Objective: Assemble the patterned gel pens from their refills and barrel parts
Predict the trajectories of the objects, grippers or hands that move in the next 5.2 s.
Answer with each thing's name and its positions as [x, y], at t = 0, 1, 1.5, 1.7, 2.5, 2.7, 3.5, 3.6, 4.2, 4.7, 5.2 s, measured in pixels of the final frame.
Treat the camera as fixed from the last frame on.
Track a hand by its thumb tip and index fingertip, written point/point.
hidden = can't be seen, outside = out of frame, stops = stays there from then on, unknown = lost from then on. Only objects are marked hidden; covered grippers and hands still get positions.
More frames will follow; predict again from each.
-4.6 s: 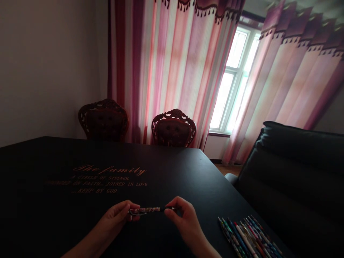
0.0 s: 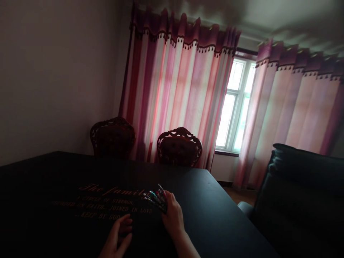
bunch of patterned gel pens: [157, 200] [156, 203] [162, 215] [164, 216] [160, 218] [160, 217] [160, 213] [160, 213] [157, 212] stops
red-patterned pen barrel: hidden hidden hidden hidden hidden hidden hidden hidden [128, 212] [130, 210] [155, 200]
white pen grip section: hidden hidden hidden hidden hidden hidden hidden [136, 240] [136, 240] [122, 236] [153, 228]
left hand: [130, 228]/[127, 216] [146, 196]/[148, 193] [163, 219]/[161, 204] [163, 229]/[161, 203] [159, 211]/[159, 202] [159, 213]/[157, 200] [152, 207]/[153, 196] [151, 203]/[151, 193] [135, 194]/[133, 190] [139, 205]/[138, 202] [163, 207]/[161, 202]
right hand: [167, 211]/[163, 192] [165, 215]/[162, 199] [165, 218]/[167, 211] [170, 212]/[170, 206] [160, 229]/[159, 216] [161, 249]/[160, 203] [166, 227]/[159, 209] [167, 217]/[162, 205] [181, 202]/[180, 199] [179, 189]/[177, 186] [179, 205]/[169, 213]

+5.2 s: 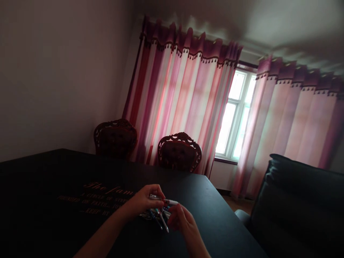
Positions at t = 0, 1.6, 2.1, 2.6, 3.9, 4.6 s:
red-patterned pen barrel: [157, 199] [152, 254] [152, 254] [152, 253] [151, 250] [146, 247]
white pen grip section: [172, 204] [182, 248] [181, 245] [181, 242] [183, 244] [197, 237]
right hand: [180, 205]/[169, 212] [173, 239]/outside unknown

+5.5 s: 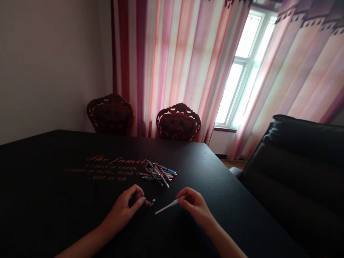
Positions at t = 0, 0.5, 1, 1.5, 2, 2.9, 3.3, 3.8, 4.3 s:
white pen grip section: [178, 201] [173, 207] [172, 207] [173, 208] [174, 207] [176, 200] [176, 205] stops
white pen refill: [167, 207] [160, 211] [160, 212] [160, 213] [159, 210] [159, 214] [159, 219] stops
left hand: [146, 197]/[143, 199] [148, 200]/[144, 202] [146, 197]/[142, 199] [142, 194]/[139, 197] [148, 215]/[148, 215] [150, 220]/[163, 209] [149, 221]/[162, 221] [147, 210]/[156, 197] [142, 199]/[144, 198]
right hand: [178, 201]/[178, 200] [176, 212]/[170, 207] [173, 213]/[167, 208] [173, 212]/[169, 209] [173, 208]/[170, 209] [177, 200]/[175, 200] [178, 203]/[177, 204] [168, 215]/[165, 210] [177, 204]/[179, 206]

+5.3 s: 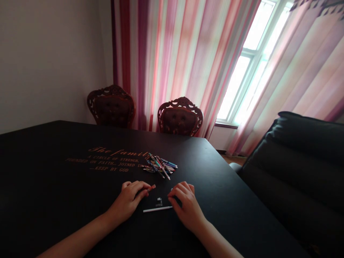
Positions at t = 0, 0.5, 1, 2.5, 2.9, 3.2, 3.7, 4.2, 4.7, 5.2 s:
white pen grip section: [173, 195] [182, 187] [178, 189] [170, 197] stops
small translucent plastic plunger: [158, 205] [158, 205] [158, 205] [158, 205] [158, 205] [158, 205] [157, 200] [156, 193] hidden hidden
right hand: [172, 198]/[169, 200] [185, 193]/[179, 185] [182, 191]/[177, 186] [171, 199]/[167, 197] [165, 200]/[162, 202] [160, 203]/[158, 204] [160, 200]/[158, 202] [163, 193]/[158, 195] stops

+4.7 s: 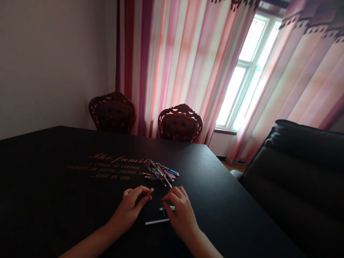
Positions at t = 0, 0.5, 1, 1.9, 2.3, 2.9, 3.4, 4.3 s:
red-patterned pen barrel: [145, 195] [147, 200] [148, 203] [145, 198] [146, 200] [145, 197] [147, 201] [148, 200]
white pen refill: [160, 221] [160, 221] [160, 221] [160, 221] [161, 221] [169, 197] [168, 201] [161, 192]
small metal spring: [163, 214] [163, 214] [163, 214] [163, 214] [163, 214] [163, 214] [163, 214] [176, 189]
small white plastic clicker piece: [161, 209] [160, 204] [158, 203] [153, 192] [155, 197] hidden hidden hidden
left hand: [149, 198]/[152, 195] [150, 201]/[153, 199] [151, 207]/[156, 207] [149, 198]/[151, 196] [150, 201]/[153, 199] [149, 199]/[151, 198] [150, 204]/[153, 203] [151, 201]/[153, 200]
right hand: [167, 203]/[163, 204] [165, 204]/[162, 206] [165, 203]/[160, 204] [173, 204]/[170, 204] [174, 223]/[170, 220] [180, 200]/[179, 203] [172, 201]/[171, 196] [178, 189]/[179, 190]

